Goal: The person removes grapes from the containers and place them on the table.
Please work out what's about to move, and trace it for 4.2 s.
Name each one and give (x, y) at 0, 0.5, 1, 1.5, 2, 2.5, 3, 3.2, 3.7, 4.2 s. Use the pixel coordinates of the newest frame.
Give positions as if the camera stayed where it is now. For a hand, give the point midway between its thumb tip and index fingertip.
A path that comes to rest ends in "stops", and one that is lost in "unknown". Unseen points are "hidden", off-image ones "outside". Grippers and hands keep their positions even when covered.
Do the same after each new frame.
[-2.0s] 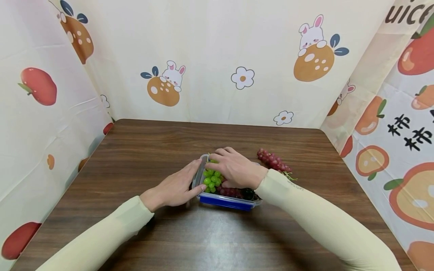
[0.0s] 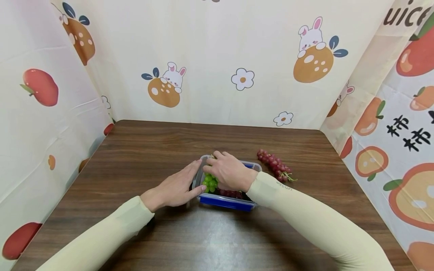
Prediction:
bunch of green grapes: (213, 180) (213, 177) (214, 173) (217, 170) (220, 165) (225, 161) (230, 158) (231, 156) (237, 153) (244, 151)
right hand: (211, 177) (211, 173) (212, 169) (216, 166) (220, 163) (225, 159) (230, 155) (233, 154) (238, 152) (246, 151)

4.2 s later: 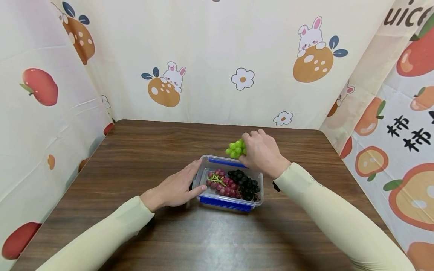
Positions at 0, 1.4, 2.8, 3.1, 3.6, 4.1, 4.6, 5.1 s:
bunch of green grapes: (243, 151) (262, 149) (277, 149) (279, 149) (284, 150) (289, 152) (292, 154) (294, 156)
right hand: (245, 151) (265, 149) (277, 150) (280, 151) (284, 151) (289, 154) (292, 157) (294, 159)

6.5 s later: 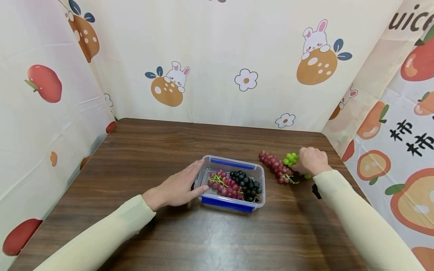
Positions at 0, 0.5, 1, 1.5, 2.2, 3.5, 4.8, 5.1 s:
right hand: (299, 168) (301, 171) (300, 163) (300, 156) (295, 153) (284, 156) (272, 162) (269, 164)

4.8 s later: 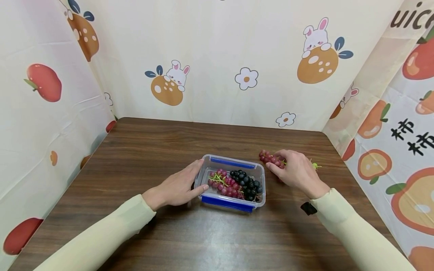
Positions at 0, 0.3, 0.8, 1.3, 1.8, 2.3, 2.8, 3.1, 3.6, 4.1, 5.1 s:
right hand: (272, 162) (269, 163) (264, 166) (258, 171) (252, 173) (247, 177) (244, 179) (244, 179) (243, 180) (245, 186) (242, 183)

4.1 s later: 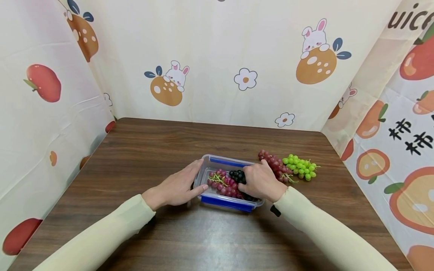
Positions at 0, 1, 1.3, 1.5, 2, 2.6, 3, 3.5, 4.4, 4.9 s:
bunch of black grapes: (243, 184) (242, 183) (242, 183) (242, 183) (242, 182) (244, 181) (247, 179) (252, 177) (260, 175) (263, 174)
right hand: (244, 186) (241, 183) (241, 183) (241, 182) (242, 180) (243, 175) (247, 173) (249, 169) (257, 165) (260, 164)

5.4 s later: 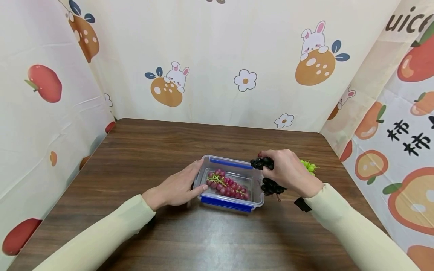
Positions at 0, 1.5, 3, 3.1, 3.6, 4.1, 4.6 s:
bunch of black grapes: (267, 175) (282, 182) (282, 190) stops
right hand: (263, 163) (279, 172) (282, 181) (281, 181) (281, 179) (281, 181) (281, 184)

